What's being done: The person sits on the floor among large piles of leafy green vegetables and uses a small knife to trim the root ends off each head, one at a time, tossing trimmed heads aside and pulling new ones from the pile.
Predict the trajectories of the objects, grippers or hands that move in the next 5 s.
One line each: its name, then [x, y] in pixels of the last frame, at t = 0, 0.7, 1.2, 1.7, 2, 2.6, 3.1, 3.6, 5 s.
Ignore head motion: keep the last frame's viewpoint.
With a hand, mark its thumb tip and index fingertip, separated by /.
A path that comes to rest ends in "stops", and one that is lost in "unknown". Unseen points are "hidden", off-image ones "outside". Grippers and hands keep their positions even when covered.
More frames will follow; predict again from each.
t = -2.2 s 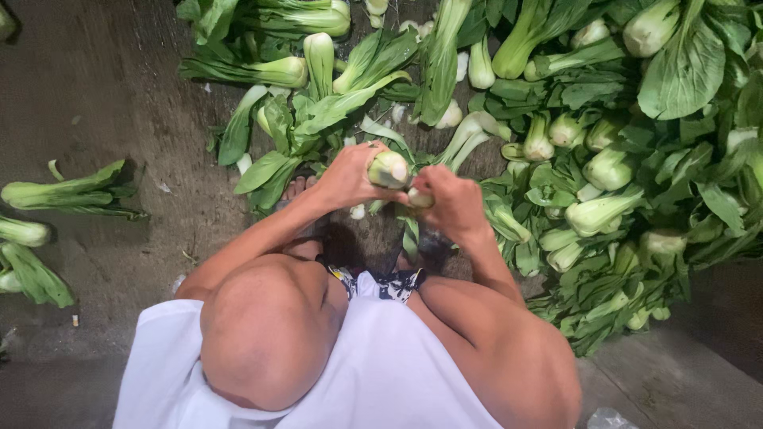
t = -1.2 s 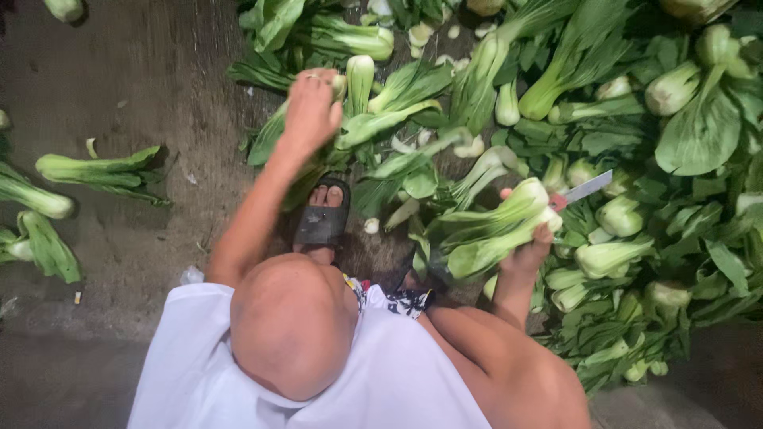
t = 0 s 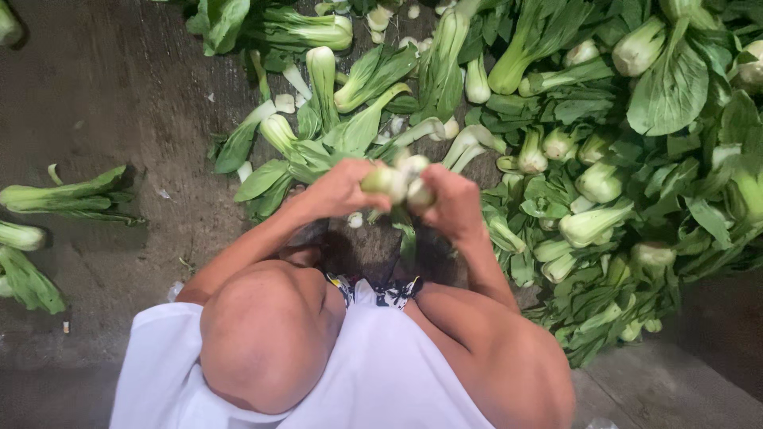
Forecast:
small red-handled knife: [421, 168] [442, 154] [455, 172] [450, 161] [421, 187] [391, 201] [450, 199] [458, 194] [363, 184]
bok choy head: [418, 194] [407, 145] hidden hidden hidden hidden hidden hidden hidden
bok choy head: [412, 169] [403, 130] hidden hidden hidden hidden hidden hidden hidden
bok choy head: [381, 181] [365, 141] hidden hidden hidden hidden hidden hidden hidden
bok choy head: [290, 143] [290, 143] [290, 143] [276, 134] [313, 141] [380, 185] [387, 204] [381, 204] [377, 208]
bok choy head: hidden hidden hidden hidden hidden [277, 169] [277, 169] [292, 155] [353, 171]
left hand: [389, 213]/[389, 192] [397, 174]/[401, 125] outside [290, 120]/[279, 123] [339, 163]/[325, 126] [391, 215]/[390, 188] [390, 231]/[402, 201] [327, 144]/[317, 127] [366, 192]/[360, 170]
right hand: [419, 196]/[430, 178] [451, 138]/[428, 139] [448, 174]/[440, 174] [436, 184]/[430, 186] [418, 202]/[421, 205] [403, 196]/[417, 205] [446, 182]/[438, 195] [427, 196]/[432, 188] [371, 219]/[383, 192]

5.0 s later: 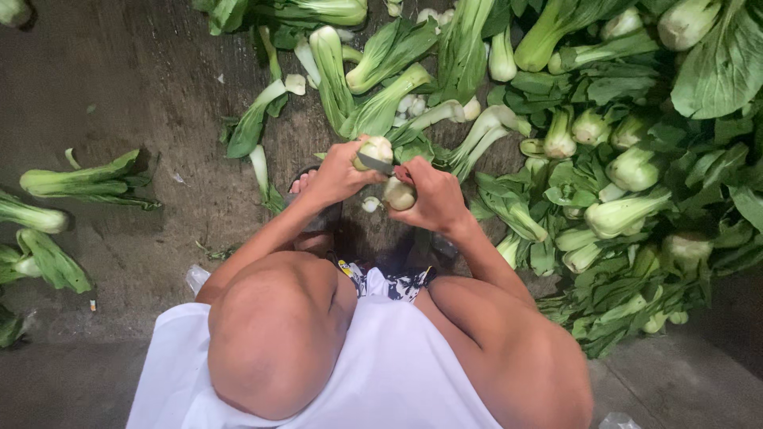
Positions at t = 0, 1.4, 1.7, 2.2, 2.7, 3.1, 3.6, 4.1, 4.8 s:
small red-handled knife: [384, 168] [529, 121] [536, 115] [483, 142] [421, 174] [454, 149] [491, 121] [495, 108] [511, 104]
bok choy head: [399, 194] [484, 191] [480, 182] [455, 180] [436, 199] [461, 175] [455, 154] [463, 155] [469, 162]
bok choy head: [374, 155] [464, 172] [458, 171] [434, 160] [442, 160] [448, 161] [442, 130] [446, 136] [449, 152]
bok choy head: [331, 74] [331, 74] [331, 52] [393, 118] [406, 159] [401, 178] [431, 144] [433, 156] [452, 168]
left hand: [386, 176]/[380, 153] [351, 92]/[334, 93] [356, 56]/[319, 47] [411, 150]/[397, 97] [409, 183]/[406, 149] [403, 200]/[404, 169] [425, 157]/[422, 139] [418, 167]/[410, 146] [419, 144]/[407, 78]
right hand: [392, 204]/[405, 177] [542, 174]/[495, 130] [524, 164]/[495, 132] [436, 190]/[459, 154] [425, 208]/[444, 184] [443, 183]/[463, 156] [430, 166]/[458, 134] [438, 170]/[461, 132] [467, 169]/[469, 131]

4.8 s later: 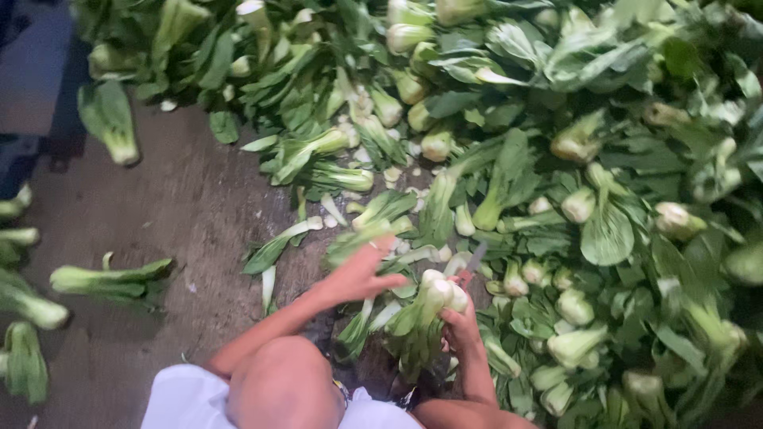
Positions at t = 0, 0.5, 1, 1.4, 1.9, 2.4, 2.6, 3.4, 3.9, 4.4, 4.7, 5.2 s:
small red-handled knife: [472, 262] [443, 258] [438, 263] [436, 282] [448, 287] [427, 307] [414, 304] [409, 306] [422, 310] [436, 313] [444, 315] [411, 304]
bok choy head: [444, 304] [400, 268] outside hidden hidden hidden hidden hidden hidden hidden hidden hidden
bok choy head: [427, 292] [385, 260] outside hidden hidden hidden hidden hidden hidden hidden hidden hidden
bok choy head: [429, 305] [392, 267] outside hidden hidden hidden hidden hidden hidden hidden hidden hidden
bok choy head: [384, 209] [384, 209] [384, 209] [384, 209] [381, 215] [378, 266] [391, 287] [393, 303] [413, 305] [411, 325] [414, 329] [419, 320]
bok choy head: [310, 153] [310, 153] [310, 153] [310, 153] [310, 153] [310, 153] [310, 153] [310, 153] [310, 153] [320, 152] [338, 184] [392, 277]
left hand: [403, 284]/[396, 237] [395, 292]/[402, 279] outside [266, 220]/[271, 218] [372, 241]/[353, 222] [388, 278]/[383, 253] [401, 306]/[397, 273] [402, 332]/[396, 312] [408, 294]/[413, 267] [332, 158]/[316, 123] [342, 199]/[336, 171] [396, 305]/[390, 273]
right hand: [441, 310]/[442, 280] [425, 279]/[424, 266] [422, 281]/[420, 277] [422, 291]/[420, 287] [432, 305]/[429, 301] [430, 316]/[425, 317] [429, 306]/[425, 320] [421, 305]/[427, 314] [418, 314]/[423, 295] [428, 330]/[433, 309] [414, 340]/[427, 320] [408, 326]/[426, 313]

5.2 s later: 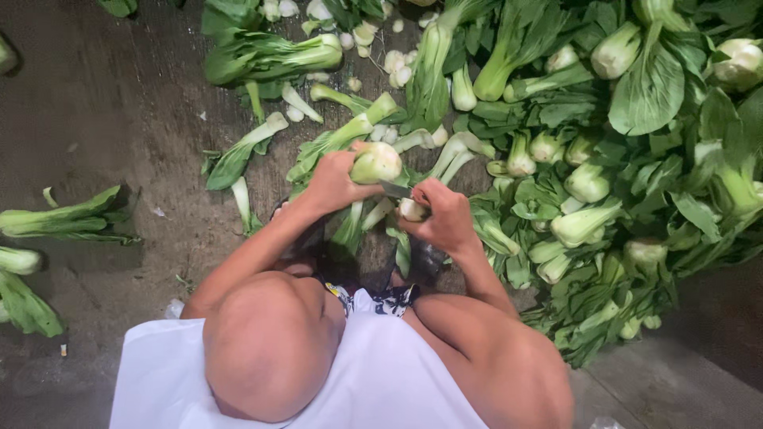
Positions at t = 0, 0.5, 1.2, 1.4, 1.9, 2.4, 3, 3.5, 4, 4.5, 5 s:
small red-handled knife: [401, 191] [401, 196] [474, 163] [451, 158] [484, 152] [452, 148] [470, 150] [483, 157] [450, 176] [414, 197] [445, 170]
bok choy head: [411, 210] [411, 210] [453, 187] [424, 194] [443, 190] [420, 216] [421, 200] [420, 208] [426, 203] [424, 207] [440, 188]
bok choy head: [374, 164] [385, 178] [384, 174] [391, 165] [410, 194] [384, 179] [365, 136] [354, 146] stops
bok choy head: [284, 57] [284, 57] [284, 57] [284, 57] [284, 57] [284, 57] [284, 57] [266, 36] [371, 124] [400, 177] [393, 201]
left hand: [385, 193]/[374, 156] [389, 209]/[387, 178] [387, 197]/[394, 178] [388, 172]/[403, 159] [379, 161]/[371, 162] [387, 183]/[396, 186] [369, 135]/[363, 122] [336, 61]/[312, 5] [390, 150]/[374, 107] [401, 206]/[406, 175] [394, 225]/[400, 195]
right hand: [400, 215]/[419, 199] [401, 217]/[417, 200] [437, 199]/[446, 176] [421, 203]/[417, 167] [446, 178]/[430, 165] [431, 186]/[411, 178] [447, 168]/[436, 162] [450, 186]/[446, 175] [411, 207]/[429, 192] [409, 210]/[421, 187] [432, 197]/[442, 175]

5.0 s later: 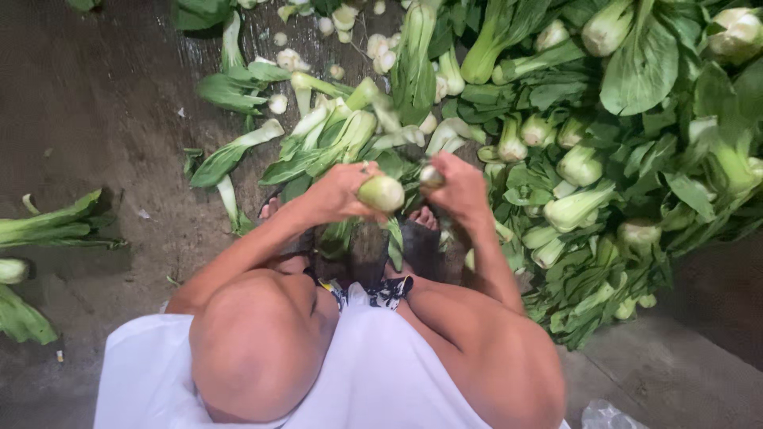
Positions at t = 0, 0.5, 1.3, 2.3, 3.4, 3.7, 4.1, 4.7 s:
small red-handled knife: [434, 158] [464, 130] [429, 142] [461, 154] [472, 208] [461, 198] [450, 148] [420, 146]
bok choy head: [429, 178] [429, 175] [390, 128] hidden hidden hidden hidden hidden
bok choy head: [380, 194] [401, 178] [371, 125] hidden hidden hidden hidden hidden
bok choy head: [414, 60] [414, 60] [414, 60] [414, 60] [414, 60] [396, 44] [417, 109] [416, 137]
left hand: [383, 217]/[388, 186] [378, 162]/[390, 143] [382, 162]/[392, 123] [351, 233]/[369, 204] [355, 69]/[335, 54] [412, 49]/[392, 31] [423, 136]/[418, 95] [421, 167]/[418, 138]
right hand: [422, 187]/[431, 163] [432, 175]/[420, 144] [439, 124]/[423, 118] [444, 169]/[434, 160] [466, 205]/[457, 198] [455, 198]/[445, 192] [470, 147]/[450, 159] [450, 133]/[436, 153]

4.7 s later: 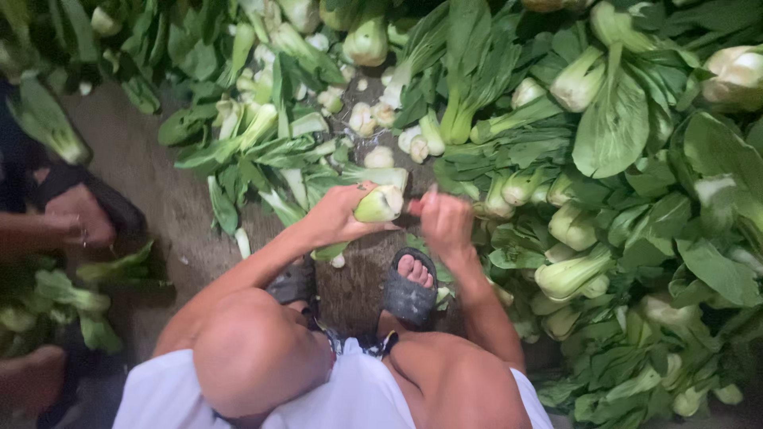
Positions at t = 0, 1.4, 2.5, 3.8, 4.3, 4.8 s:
small red-handled knife: [405, 206] [417, 190] [486, 154] hidden hidden hidden
bok choy head: [378, 205] [408, 222] [443, 203] hidden hidden hidden
large leafy bok choy head: [467, 83] [467, 83] [467, 83] [318, 136] hidden hidden
left hand: [389, 231]/[388, 203] [368, 205]/[370, 197] [429, 147]/[447, 114] [307, 141]/[322, 157] [244, 186]/[267, 188] [342, 234]/[345, 215]
right hand: [433, 193]/[426, 211] [393, 232]/[411, 211] [453, 191]/[451, 177] unknown

